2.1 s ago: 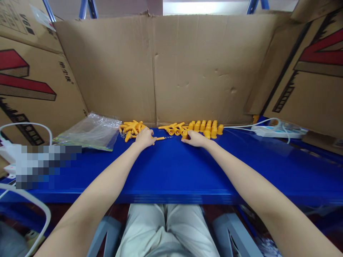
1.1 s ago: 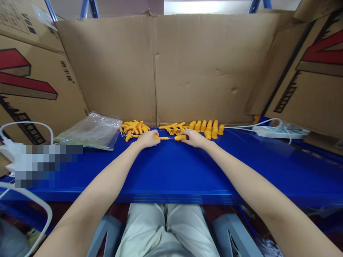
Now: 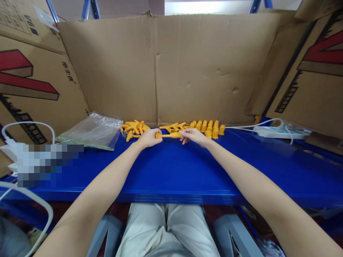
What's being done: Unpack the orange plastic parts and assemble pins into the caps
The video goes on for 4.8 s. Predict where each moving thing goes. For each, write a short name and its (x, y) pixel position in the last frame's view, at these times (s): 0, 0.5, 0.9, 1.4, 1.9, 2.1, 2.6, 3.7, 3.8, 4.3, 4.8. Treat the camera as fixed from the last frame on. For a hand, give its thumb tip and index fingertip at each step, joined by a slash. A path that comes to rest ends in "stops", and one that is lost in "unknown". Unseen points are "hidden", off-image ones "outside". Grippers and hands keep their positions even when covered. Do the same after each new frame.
left hand: (161, 139)/(161, 136) (161, 138)/(161, 135) (161, 138)/(161, 135) (161, 137)/(161, 135) (165, 137)/(161, 135) (165, 137)/(161, 134) (165, 137)/(161, 135) (168, 140)/(164, 134) stops
right hand: (178, 132)/(180, 137) (179, 133)/(179, 133) (180, 128)/(180, 136) (179, 131)/(180, 136) (178, 131)/(177, 132) (178, 134)/(178, 129) (178, 133)/(177, 131) (176, 139)/(178, 137) (177, 139)/(178, 138) (176, 139)/(174, 136) (176, 139)/(176, 137)

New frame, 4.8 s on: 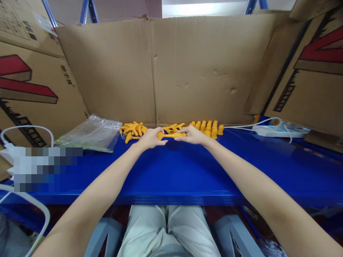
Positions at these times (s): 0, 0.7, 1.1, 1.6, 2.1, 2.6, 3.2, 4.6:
orange T-handle pin with metal spiral: (163, 136) (165, 135) (165, 134) (165, 133) (164, 135) (163, 134) (166, 120) hidden
orange plastic cap: (180, 135) (181, 137) (181, 137) (181, 137) (179, 135) (179, 134) (175, 120) hidden
left hand: (166, 141)/(163, 135) (167, 140)/(165, 131) (166, 138)/(165, 131) (165, 136)/(165, 129) (166, 139)/(164, 133) (166, 139)/(164, 132) (164, 140)/(163, 140) (164, 142)/(163, 142)
right hand: (174, 140)/(175, 138) (176, 137)/(178, 140) (177, 136)/(177, 140) (176, 135)/(176, 139) (173, 137)/(174, 139) (173, 137)/(175, 138) (175, 119)/(174, 117) (164, 134)/(163, 132)

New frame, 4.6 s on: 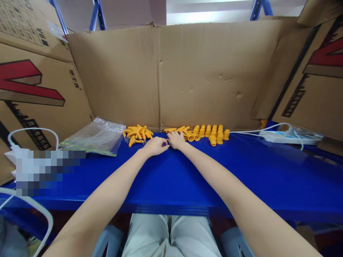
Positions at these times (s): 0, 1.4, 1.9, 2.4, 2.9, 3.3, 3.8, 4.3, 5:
orange T-handle pin with metal spiral: hidden hidden hidden hidden (132, 133) (134, 126) (158, 135) (166, 143) (167, 140)
orange plastic cap: (213, 140) (210, 143) (208, 142) (207, 142) (207, 142) (207, 142) (201, 141) (185, 143) (183, 140)
left hand: (168, 146)/(167, 146) (142, 139)/(142, 136) (137, 142)/(139, 138) (141, 138)/(141, 136) (141, 139)/(143, 136) (139, 126)/(142, 123) (156, 137)/(160, 136) (164, 144)/(166, 143) (167, 144)/(167, 133)
right hand: (167, 138)/(167, 135) (211, 143)/(204, 142) (210, 143)/(203, 142) (209, 144)/(202, 141) (207, 144)/(201, 142) (209, 144)/(201, 141) (205, 143)/(200, 142) (186, 146)/(185, 142) (183, 144)/(181, 139)

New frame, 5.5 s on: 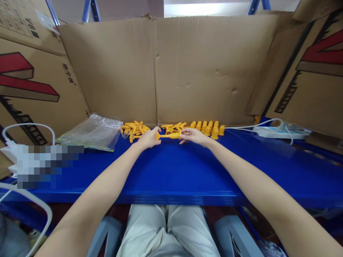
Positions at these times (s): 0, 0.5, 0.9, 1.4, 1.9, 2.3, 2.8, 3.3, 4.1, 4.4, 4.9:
orange T-handle pin with metal spiral: (162, 136) (162, 135) (162, 134) (162, 135) (162, 135) (161, 135) (161, 135) (161, 134) (162, 135) (162, 133) (187, 118)
orange plastic cap: (176, 136) (176, 135) (177, 134) (177, 135) (176, 134) (175, 133) (174, 134) (174, 134) (175, 135) (176, 133) (196, 121)
right hand: (178, 136)/(178, 134) (178, 134)/(179, 134) (181, 127)/(179, 139) (179, 130)/(181, 137) (180, 127)/(180, 137) (180, 135)/(178, 131) (180, 134)/(177, 132) (180, 134)/(178, 134) (179, 135)/(178, 132) (180, 133)/(179, 129) (196, 125)/(195, 117)

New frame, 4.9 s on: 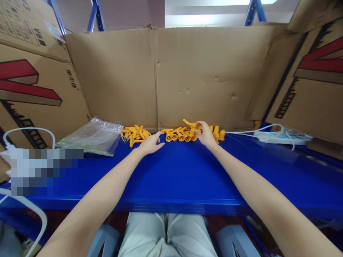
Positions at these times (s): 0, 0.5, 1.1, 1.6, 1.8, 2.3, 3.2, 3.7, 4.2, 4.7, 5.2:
orange plastic cap: (197, 126) (192, 132) (194, 137) (194, 137) (194, 137) (194, 137) (194, 137) (194, 137) hidden hidden hidden
orange T-handle pin with metal spiral: hidden hidden hidden hidden hidden (130, 132) (133, 124) (135, 122) (158, 132) (160, 137) (164, 140)
orange plastic cap: (216, 136) (216, 136) (215, 136) (207, 138) (204, 139) (199, 138) (199, 138) (199, 138) (185, 139) (182, 141) (179, 140)
left hand: (164, 143)/(164, 135) (164, 145)/(165, 138) (164, 145)/(164, 144) (164, 145)/(164, 146) (165, 146)/(164, 146) (139, 140)/(139, 136) (134, 130)/(137, 126) (134, 126)/(134, 121) (155, 133)/(157, 131) (158, 137)/(160, 135) (162, 142)/(166, 136)
right hand: (196, 130)/(195, 122) (193, 140)/(186, 128) (210, 134)/(213, 130) unknown

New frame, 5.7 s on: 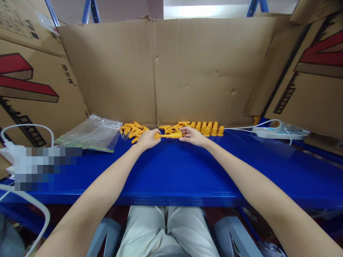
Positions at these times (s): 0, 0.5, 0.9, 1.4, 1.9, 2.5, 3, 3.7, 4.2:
left hand: (159, 138)/(160, 134) (159, 137)/(160, 134) (161, 138)/(161, 135) (161, 138)/(161, 136) (162, 138)/(161, 135) (163, 138)/(160, 136) (164, 139)/(160, 136) stops
right hand: (179, 139)/(177, 131) (177, 137)/(178, 131) (179, 129)/(182, 139) (178, 135)/(178, 133) (178, 129)/(181, 139) (178, 136)/(176, 129) (178, 135)/(176, 131) (177, 135)/(176, 131) (178, 129)/(182, 141)

